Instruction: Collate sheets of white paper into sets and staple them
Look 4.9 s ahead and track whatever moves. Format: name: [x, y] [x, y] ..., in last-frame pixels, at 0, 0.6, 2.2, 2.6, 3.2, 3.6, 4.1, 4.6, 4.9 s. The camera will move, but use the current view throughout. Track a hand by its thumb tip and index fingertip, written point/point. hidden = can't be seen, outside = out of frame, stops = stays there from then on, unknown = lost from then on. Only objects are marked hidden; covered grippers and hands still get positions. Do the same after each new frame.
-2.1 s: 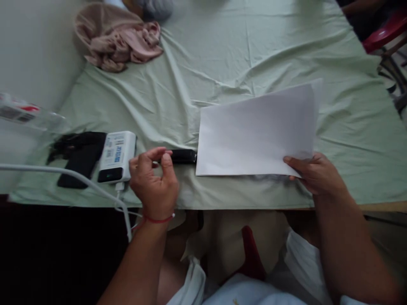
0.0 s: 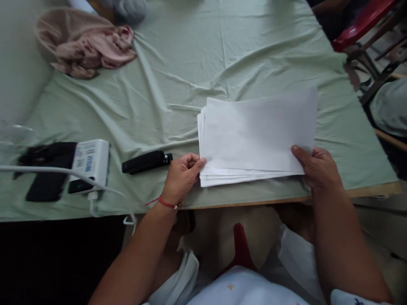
stack of white paper sheets: [258, 140] [254, 135] [252, 135] [249, 142] [251, 147] [246, 133] [243, 135] [249, 121] [248, 131]
left hand: [211, 157]/[201, 166] [207, 154]/[200, 168] [190, 161]/[187, 154] unknown
right hand: [288, 146]/[292, 149] [286, 143]/[291, 146] [285, 150]/[298, 139] [277, 153]/[291, 146] [271, 158]/[281, 151] [273, 152]/[278, 146] [274, 151]/[276, 145] [278, 147]/[286, 142] [277, 146]/[284, 146]

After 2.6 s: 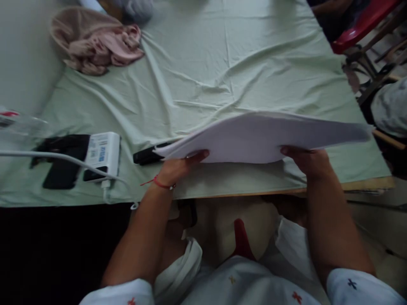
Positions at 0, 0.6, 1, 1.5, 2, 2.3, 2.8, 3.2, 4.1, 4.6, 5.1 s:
stack of white paper sheets: [251, 137] [254, 141] [249, 128] [246, 130] [253, 117] [251, 125] [253, 121] [251, 123] [241, 127] [243, 118] [229, 126]
black stapler: [149, 155] [149, 155] [149, 155] [149, 155] [149, 155] [149, 155] [149, 155] [149, 155] [149, 155] [149, 155] [159, 152]
right hand: [278, 148]/[290, 141] [272, 152]/[282, 146] [274, 146]/[279, 141] [275, 145]/[277, 140] [279, 141]/[287, 137] [278, 140]/[284, 140] [279, 140]/[285, 139] [272, 149]/[278, 146] [263, 149]/[278, 156] [265, 143]/[278, 149] [249, 146]/[262, 151]

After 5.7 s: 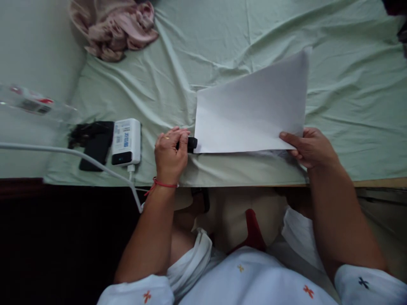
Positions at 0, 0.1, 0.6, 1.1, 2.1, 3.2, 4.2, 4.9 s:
stack of white paper sheets: [252, 110] [252, 110] [248, 118] [266, 100] [282, 114] [296, 107] [281, 109] [290, 102]
black stapler: [180, 144] [180, 144] [190, 146] [168, 144] stops
right hand: [273, 134]/[288, 140] [273, 134]/[288, 140] [273, 132]/[281, 138] [296, 129]/[305, 127] [313, 125]/[316, 124] [317, 120]/[319, 121] [309, 120]/[314, 119] [311, 119]/[319, 116]

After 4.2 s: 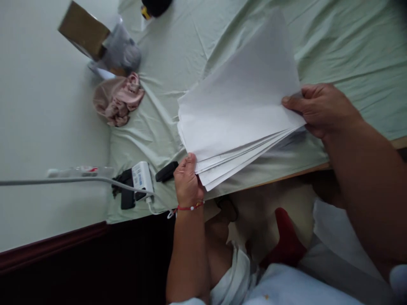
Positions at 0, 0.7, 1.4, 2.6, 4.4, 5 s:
stack of white paper sheets: [240, 108] [244, 100] [217, 86] [236, 114] [238, 129] [231, 122]
left hand: [196, 150]/[198, 154] [186, 148]/[198, 151] [185, 157]/[179, 154] [204, 162]/[197, 157] [205, 161]/[196, 156] [203, 156]/[198, 148]
right hand: [280, 103]/[281, 101] [282, 100]/[284, 97] [274, 109]/[276, 94] [266, 128]/[269, 114] [267, 125]/[267, 113] [267, 116]/[272, 112]

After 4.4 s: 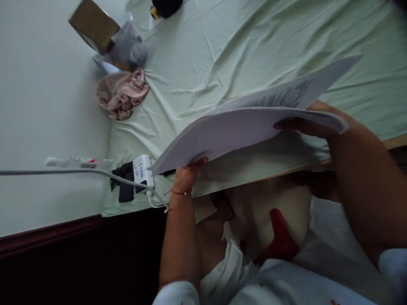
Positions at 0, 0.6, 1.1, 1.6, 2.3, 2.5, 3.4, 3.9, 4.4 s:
stack of white paper sheets: [242, 127] [236, 120] [245, 109] [249, 123] [243, 109] [241, 108] [244, 113] [242, 108] [235, 111]
right hand: [269, 124]/[270, 113] [271, 115]/[274, 113] [271, 120]/[279, 106] [269, 126]/[275, 112] [274, 115]/[284, 115] [273, 114]/[281, 111] [274, 113]/[283, 115] [277, 128]/[277, 118] [263, 123]/[265, 119]

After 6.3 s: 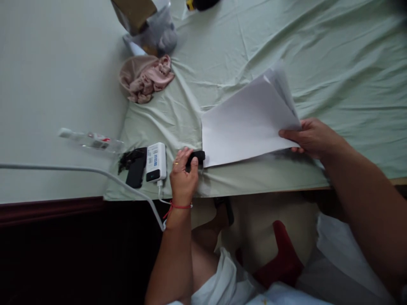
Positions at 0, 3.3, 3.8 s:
stack of white paper sheets: [249, 125] [285, 120] [297, 110]
right hand: [278, 135]/[283, 138] [316, 130]/[328, 134] [329, 125]/[338, 127]

